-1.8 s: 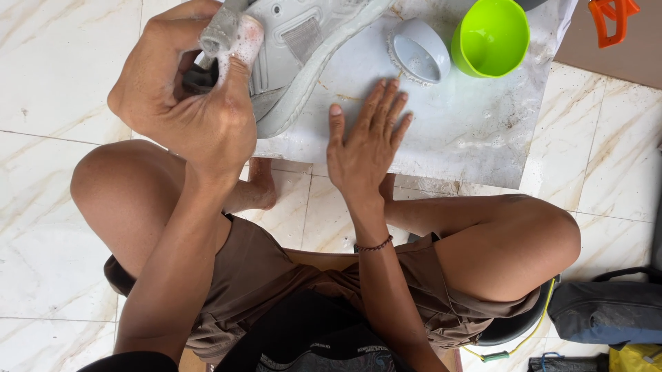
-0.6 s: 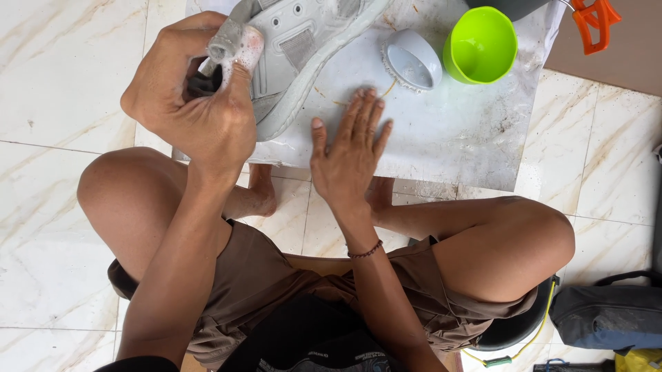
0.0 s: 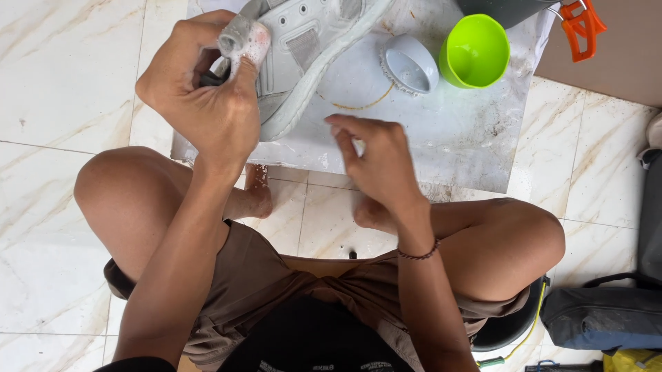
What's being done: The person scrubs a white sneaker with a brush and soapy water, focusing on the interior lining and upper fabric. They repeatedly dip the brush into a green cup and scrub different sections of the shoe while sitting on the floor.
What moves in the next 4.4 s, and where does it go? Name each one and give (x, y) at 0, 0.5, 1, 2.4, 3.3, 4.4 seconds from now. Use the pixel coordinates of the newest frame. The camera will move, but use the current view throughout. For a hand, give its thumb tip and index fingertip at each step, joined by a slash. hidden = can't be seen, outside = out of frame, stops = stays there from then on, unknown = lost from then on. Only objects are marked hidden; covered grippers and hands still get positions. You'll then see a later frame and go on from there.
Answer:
soapy white sneaker: (300, 52) (358, 47) (364, 53) (355, 85) (362, 86) (365, 76)
pale blue scrub brush: (410, 64) (408, 66) (462, 77) (428, 85) (414, 97) (438, 100)
left hand: (253, 26)/(243, 50) (298, 58)/(300, 69) (308, 91)/(317, 82) (336, 130)/(341, 126) (336, 126)/(338, 120) (355, 79)/(309, 69)
right hand: (342, 135)/(326, 121) (403, 70)/(411, 50) (478, 58)/(484, 43) (414, 71)/(443, 72) (404, 81)/(422, 82) (439, 82)/(459, 73)

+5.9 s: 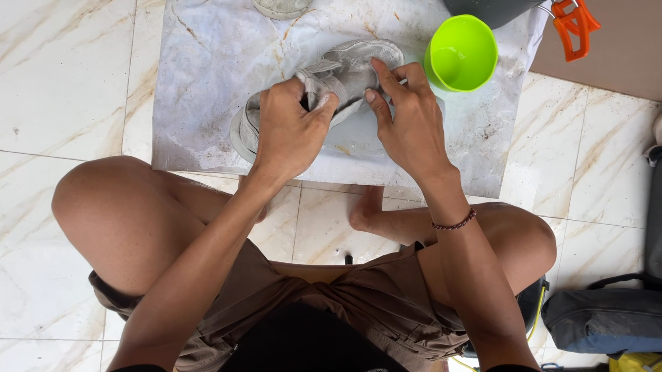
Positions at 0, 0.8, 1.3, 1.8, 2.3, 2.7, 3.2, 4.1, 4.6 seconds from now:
soapy white sneaker: (329, 88) (334, 95) (331, 95) (337, 101) (334, 99) (334, 96) (330, 93) (329, 79) (359, 107)
pale blue scrub brush: (439, 107) (439, 107) (439, 107) (439, 107) (439, 107) (439, 107) (439, 107) (416, 109) (444, 115)
left hand: (328, 98)/(306, 119) (312, 91)/(294, 110) (322, 93)/(302, 112) (329, 98)/(321, 118) (323, 93)/(319, 115) (316, 94)/(291, 117) (307, 84)/(284, 115) (263, 49)/(281, 49) (308, 84)/(321, 86)
right hand: (372, 93)/(374, 61) (367, 95)/(370, 77) (373, 91)/(370, 91) (371, 104)/(369, 103) (364, 98)/(361, 103) (393, 85)/(390, 70) (370, 99)/(384, 48) (410, 99)/(428, 78) (452, 95)/(463, 107)

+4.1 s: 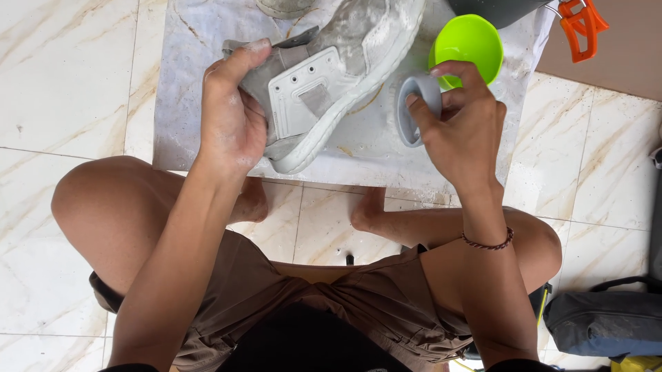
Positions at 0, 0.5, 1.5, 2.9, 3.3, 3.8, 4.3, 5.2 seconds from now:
soapy white sneaker: (331, 77) (361, 106) (354, 108) (360, 109) (358, 110) (366, 113) (395, 112) (397, 109)
pale blue scrub brush: (419, 109) (452, 116) (372, 151) (362, 153) (379, 138) (335, 178) (365, 163) (372, 142)
left hand: (265, 47)/(283, 46) (310, 82)/(323, 84) (316, 102)/(325, 102) (322, 95)/(310, 96) (318, 100)/(310, 99) (317, 95)/(331, 104) (320, 94)/(310, 144) (336, 108)/(336, 139)
right hand: (414, 99)/(432, 77) (456, 95)/(467, 107) (365, 138)/(375, 165) (347, 167)/(360, 196) (367, 139)/(381, 171) (317, 205)/(333, 228) (352, 179)/(370, 216) (364, 157)/(372, 186)

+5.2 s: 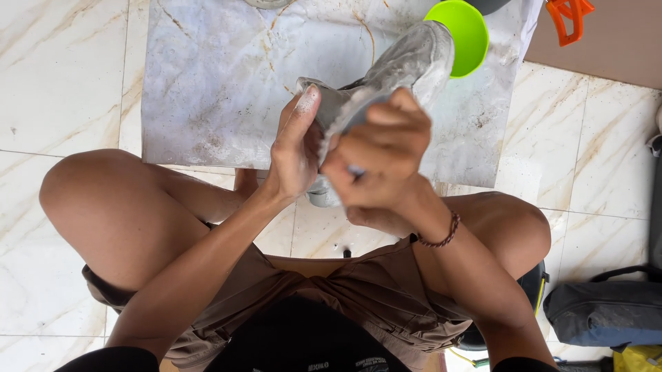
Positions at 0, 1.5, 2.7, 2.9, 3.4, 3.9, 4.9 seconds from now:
soapy white sneaker: (378, 91) (348, 105) (345, 124) (344, 123) (333, 105) (329, 95) (361, 100)
pale blue scrub brush: (352, 122) (407, 96) (375, 139) (405, 135) (314, 154) (324, 141) (336, 162)
left hand: (317, 91)/(319, 124) (284, 68)/(273, 65) (301, 73)/(295, 102) (305, 77)/(298, 102) (276, 70)/(271, 93) (270, 64)/(278, 88) (328, 116)/(310, 138)
right hand: (346, 140)/(355, 169) (386, 109)/(386, 131) (365, 169)/(379, 197) (392, 128)/(397, 152) (309, 183)/(321, 207) (321, 164)/(328, 190) (321, 183)/(334, 211)

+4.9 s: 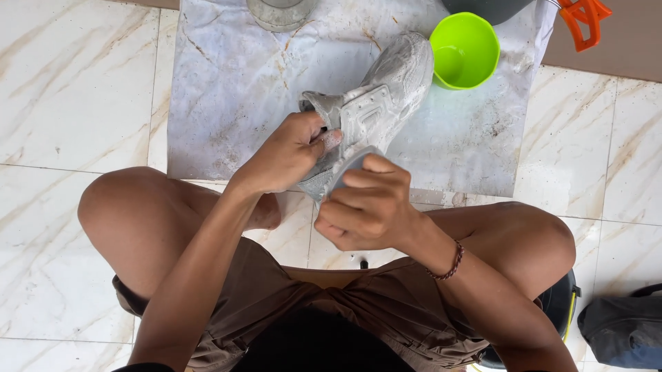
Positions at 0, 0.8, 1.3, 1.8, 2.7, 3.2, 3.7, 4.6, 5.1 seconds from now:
soapy white sneaker: (370, 114) (381, 90) (383, 86) (374, 83) (376, 99) (367, 95) (373, 106) (364, 105) (362, 101)
pale blue scrub brush: (346, 174) (359, 174) (355, 176) (353, 195) (353, 166) (360, 150) (391, 143) (399, 104) (410, 106)
left hand: (339, 130)/(322, 151) (344, 108)/(337, 131) (347, 99)/(340, 122) (345, 86)/(334, 115) (349, 105)/(340, 143) (342, 97)/(341, 131) (341, 107)/(356, 119) (351, 116)/(346, 150) (373, 141)/(370, 163)
right hand: (332, 194)/(346, 222) (324, 201)/(332, 219) (311, 206)/(322, 221) (343, 206)/(371, 239) (339, 192)/(357, 220) (347, 174)/(370, 205) (374, 130)/(394, 157) (386, 114)/(398, 137) (401, 102)/(407, 119)

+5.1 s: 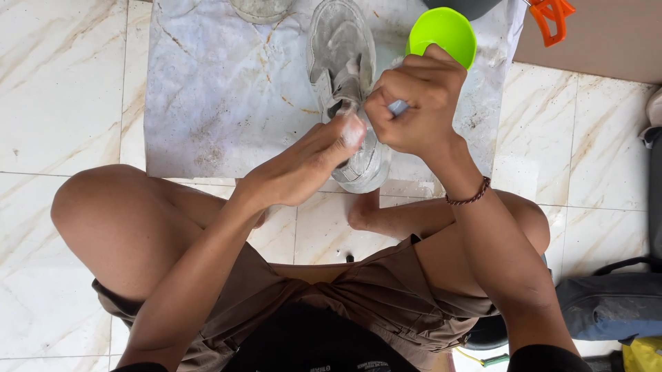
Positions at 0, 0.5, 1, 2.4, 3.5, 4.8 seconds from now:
soapy white sneaker: (349, 93) (346, 103) (338, 102) (334, 93) (330, 85) (295, 109)
pale blue scrub brush: (395, 98) (401, 111) (407, 95) (421, 119) (383, 123) (352, 115)
left hand: (361, 133)/(357, 155) (355, 140)/(347, 102) (337, 91)/(342, 83) (321, 94)/(320, 96) (345, 108)/(340, 108) (319, 122)/(328, 123)
right hand: (386, 95)/(392, 110) (411, 78)/(436, 108) (364, 107)/(421, 87) (410, 94)/(431, 94) (365, 115)/(382, 109) (357, 129)/(355, 111)

